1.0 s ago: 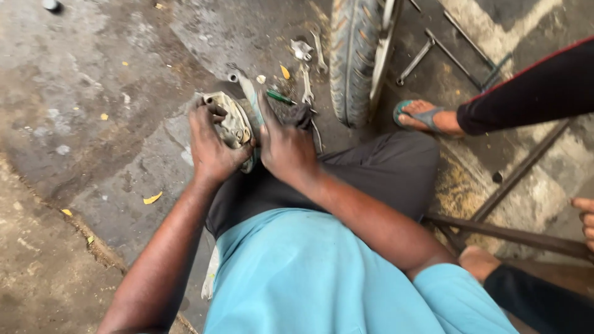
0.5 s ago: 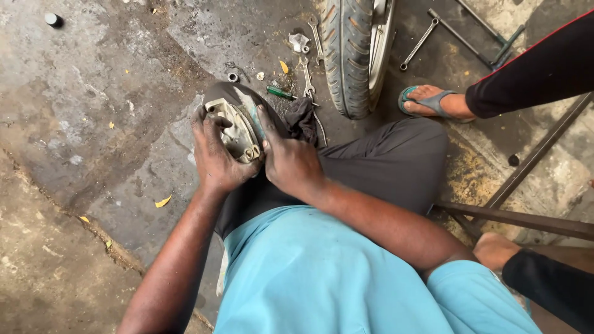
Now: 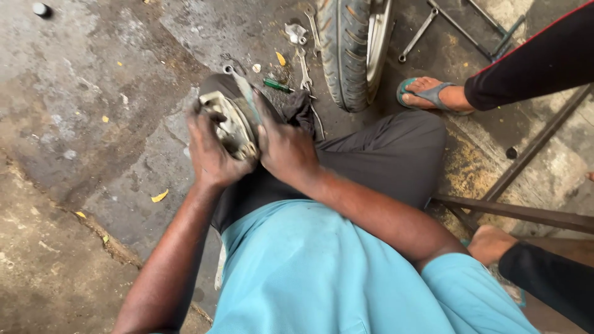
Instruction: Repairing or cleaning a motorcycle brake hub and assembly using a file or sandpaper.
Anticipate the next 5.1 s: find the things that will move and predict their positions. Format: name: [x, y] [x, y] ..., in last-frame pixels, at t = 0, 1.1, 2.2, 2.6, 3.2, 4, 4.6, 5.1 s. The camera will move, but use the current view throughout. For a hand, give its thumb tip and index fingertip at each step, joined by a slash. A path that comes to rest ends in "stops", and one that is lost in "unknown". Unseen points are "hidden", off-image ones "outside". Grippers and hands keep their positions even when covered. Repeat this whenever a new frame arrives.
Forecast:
flat blue-grey file: [250, 98] [246, 106] [246, 118] [249, 110] [252, 104] [250, 110] [294, 103] [324, 112]
left hand: [259, 141]/[216, 113] [260, 154]/[219, 118] [262, 152]/[207, 116] [249, 134]/[200, 106] [242, 124]/[200, 106] [239, 128]/[201, 113] [236, 134]/[198, 113] [234, 137]/[199, 114]
right hand: [261, 136]/[263, 92] [262, 129]/[257, 90] [263, 143]/[257, 105] [262, 139]/[260, 100] [258, 131]/[261, 93] [260, 135]/[261, 101] [294, 126]/[295, 105] [336, 116]/[335, 111]

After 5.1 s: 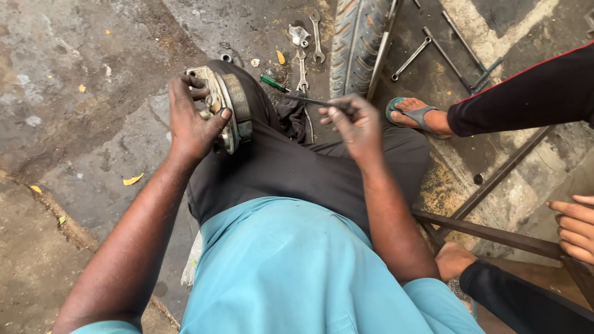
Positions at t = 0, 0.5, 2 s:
round metal brake hub assembly: [225, 105] [225, 109] [238, 110]
flat blue-grey file: [321, 103] [307, 116] [266, 84]
left hand: [228, 111]/[196, 81] [229, 116]/[197, 86] [249, 102]/[233, 79]
right hand: [332, 109]/[332, 104] [306, 106]/[299, 91] [272, 91]/[261, 76]

